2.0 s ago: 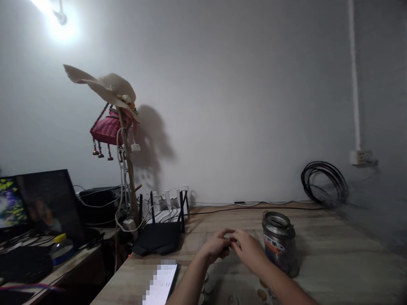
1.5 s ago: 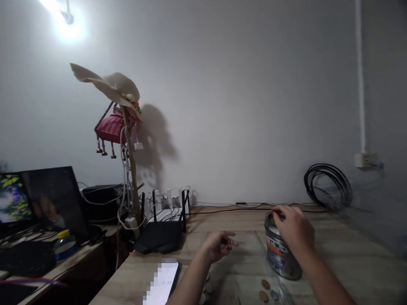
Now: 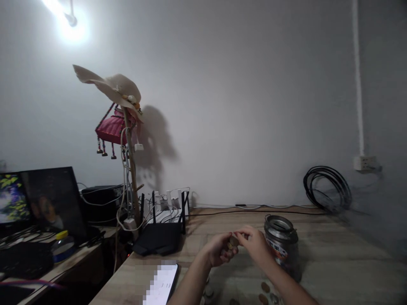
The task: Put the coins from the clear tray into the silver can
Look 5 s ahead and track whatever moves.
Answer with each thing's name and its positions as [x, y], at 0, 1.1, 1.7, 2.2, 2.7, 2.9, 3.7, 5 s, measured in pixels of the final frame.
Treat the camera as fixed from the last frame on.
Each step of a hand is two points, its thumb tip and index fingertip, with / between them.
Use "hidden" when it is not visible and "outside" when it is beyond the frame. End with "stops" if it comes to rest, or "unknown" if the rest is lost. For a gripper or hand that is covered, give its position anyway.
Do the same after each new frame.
left hand: [232, 233]/[238, 243] [235, 236]/[232, 241] [236, 236]/[237, 233] [232, 237]/[237, 238] [226, 224]/[240, 237] [226, 223]/[240, 239] [226, 225]/[236, 234] [229, 230]/[238, 237]
right hand: [239, 231]/[236, 234] [277, 220]/[275, 219] [238, 235]/[238, 238] [270, 215]/[266, 211] [251, 225]/[248, 225] [233, 250]/[230, 249] [275, 219]/[274, 220] [267, 216]/[264, 215]

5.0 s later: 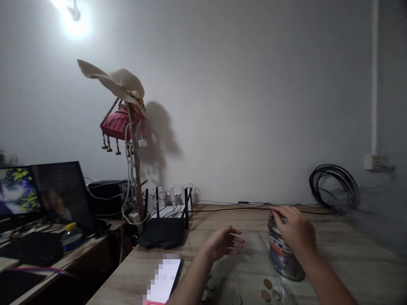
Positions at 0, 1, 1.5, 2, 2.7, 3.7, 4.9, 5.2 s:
left hand: [232, 227]/[241, 235] [220, 220]/[226, 223] [215, 220]/[222, 223] [218, 222]/[225, 226] [222, 226]/[228, 229] [228, 231]/[232, 234] [221, 280]/[222, 269] [221, 288]/[221, 277]
right hand: [272, 215]/[268, 214] [235, 249]/[233, 246] [211, 295]/[208, 294] unknown

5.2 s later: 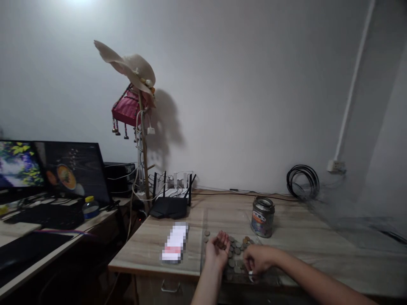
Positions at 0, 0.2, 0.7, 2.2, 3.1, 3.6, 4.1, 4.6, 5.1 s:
handful of coins: [221, 244] [220, 242] [226, 245] [228, 246] [227, 221] [226, 215] [223, 215] [221, 217] [224, 218]
left hand: [220, 238]/[220, 233] [220, 237]/[220, 231] [225, 238]/[225, 235] [226, 238]/[227, 235] [228, 215]/[230, 214] [229, 203]/[231, 214] [226, 208]/[227, 212] [228, 210]/[230, 214] [232, 208]/[230, 216]
right hand: [257, 275]/[251, 277] [260, 277]/[258, 278] [248, 249]/[243, 243] [241, 237]/[238, 236] [242, 236]/[241, 234] [225, 207]/[228, 214] [249, 197]/[247, 195] [262, 196]/[261, 195] [229, 214]/[227, 211]

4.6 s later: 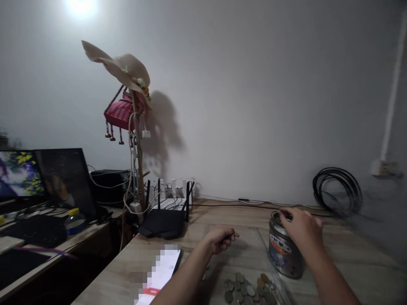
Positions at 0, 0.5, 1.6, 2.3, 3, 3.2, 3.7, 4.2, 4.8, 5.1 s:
left hand: [234, 231]/[237, 236] [239, 229]/[238, 240] [236, 234]/[236, 234] [242, 235]/[243, 242] [234, 239]/[236, 234] [237, 238]/[235, 237] [239, 236]/[242, 240] [236, 240]/[241, 239] [240, 237]/[239, 234] [238, 236]/[243, 239]
right hand: [282, 213]/[281, 211] [236, 237]/[233, 233] [279, 212]/[275, 208] [245, 238]/[242, 240] [282, 215]/[280, 216] [272, 212]/[268, 206] [246, 230]/[243, 231] [282, 217]/[281, 218] [236, 239]/[232, 240] [254, 223]/[251, 222]

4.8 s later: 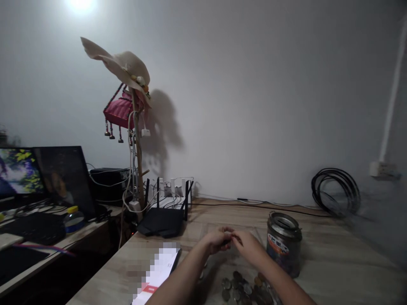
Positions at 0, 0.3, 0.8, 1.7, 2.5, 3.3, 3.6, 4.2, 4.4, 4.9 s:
left hand: [238, 236]/[238, 234] [237, 235]/[241, 238] [235, 241]/[237, 236] [233, 223]/[241, 239] [239, 243]/[237, 238] [236, 244]/[240, 236] [234, 241]/[234, 231] [234, 239]/[237, 228] [235, 235]/[240, 235] [235, 230]/[239, 234]
right hand: [234, 238]/[231, 239] [252, 223]/[249, 222] [282, 216]/[281, 216] [242, 226]/[237, 228] [282, 217]/[281, 217] [241, 234]/[236, 235] [276, 213]/[272, 210] [244, 227]/[240, 225] [235, 240]/[232, 239] [282, 216]/[283, 218]

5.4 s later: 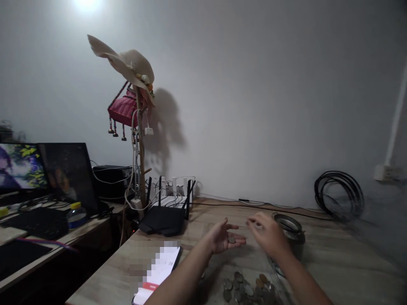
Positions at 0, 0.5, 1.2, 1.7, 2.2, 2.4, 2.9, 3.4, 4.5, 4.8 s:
left hand: [228, 217]/[239, 228] [230, 217]/[242, 231] [238, 248]/[238, 253] [239, 301]/[245, 300] outside outside outside outside [228, 272]/[229, 276] [230, 280]/[232, 279]
right hand: [252, 224]/[248, 222] [261, 218]/[259, 218] [267, 215]/[264, 213] [248, 304]/[241, 293] outside outside outside outside outside outside

